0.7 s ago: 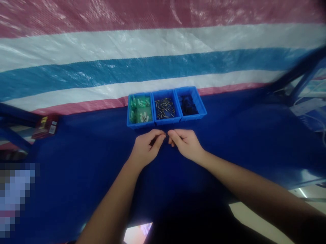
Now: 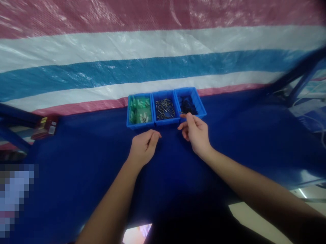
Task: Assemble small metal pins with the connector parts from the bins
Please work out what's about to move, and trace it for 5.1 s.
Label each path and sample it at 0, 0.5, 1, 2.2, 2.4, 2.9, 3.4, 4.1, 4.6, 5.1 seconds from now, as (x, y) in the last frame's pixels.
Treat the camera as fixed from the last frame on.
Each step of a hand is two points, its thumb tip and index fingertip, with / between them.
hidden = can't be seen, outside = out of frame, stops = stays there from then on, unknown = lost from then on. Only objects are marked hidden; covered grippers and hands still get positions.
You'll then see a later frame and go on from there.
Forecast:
left hand: (157, 134)/(161, 138) (139, 126)/(149, 132) (139, 125)/(148, 132) (160, 134)/(160, 137) (160, 135)/(160, 131) (161, 135)/(161, 133) (160, 135)/(160, 139) (162, 136)/(162, 133) (164, 138)/(164, 136) (161, 136)/(162, 133)
right hand: (187, 112)/(180, 118) (156, 163)/(146, 157) (159, 158)/(151, 156) (168, 134)/(165, 134) (168, 132)/(168, 130) (168, 134)/(167, 131) (166, 136)/(163, 135) (168, 134)/(164, 132) stops

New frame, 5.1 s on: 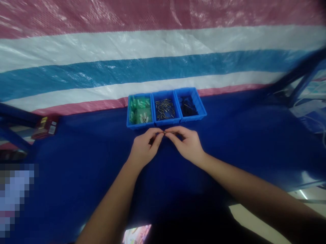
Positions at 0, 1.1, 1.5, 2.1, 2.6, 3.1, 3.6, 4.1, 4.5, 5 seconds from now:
small metal pin: (165, 133) (178, 118) hidden hidden hidden hidden hidden hidden hidden hidden
left hand: (161, 136)/(162, 133) (164, 138)/(162, 138) (169, 149)/(166, 145) (162, 136)/(163, 137) (161, 135)/(161, 135) (161, 135)/(162, 135) (161, 135)/(162, 134) (161, 135)/(162, 134) (161, 135)/(161, 134) (158, 133)/(161, 126)
right hand: (167, 134)/(166, 131) (183, 115)/(181, 126) (188, 110)/(183, 118) (197, 107)/(194, 108) (193, 103)/(188, 102) (190, 103)/(186, 99) (187, 112)/(182, 108) (187, 113)/(182, 108) (187, 113)/(180, 108) (176, 98)/(171, 90)

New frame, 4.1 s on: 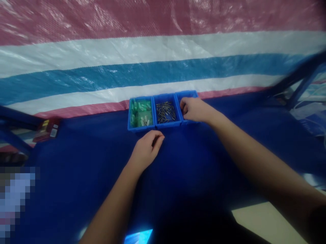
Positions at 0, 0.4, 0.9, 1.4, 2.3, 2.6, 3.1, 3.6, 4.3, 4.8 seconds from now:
left hand: (162, 138)/(163, 137) (162, 138)/(162, 137) (159, 136)/(162, 129) (159, 135)/(159, 133) (162, 139)/(163, 136) (161, 139)/(163, 141) stops
right hand: (188, 116)/(182, 111) (188, 116)/(181, 111) (177, 101)/(172, 94) (165, 137)/(163, 132) (166, 136)/(167, 134) (165, 138)/(165, 134) (164, 139)/(164, 135) (165, 139)/(164, 136) stops

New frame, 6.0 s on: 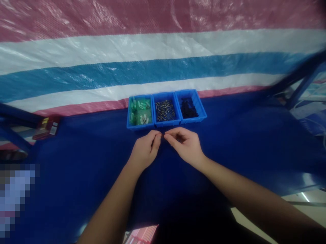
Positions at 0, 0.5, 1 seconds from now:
left hand: (160, 137)/(162, 137) (144, 129)/(149, 133) (136, 128)/(144, 130)
right hand: (165, 136)/(165, 135) (188, 117)/(186, 115) (157, 165)/(151, 168)

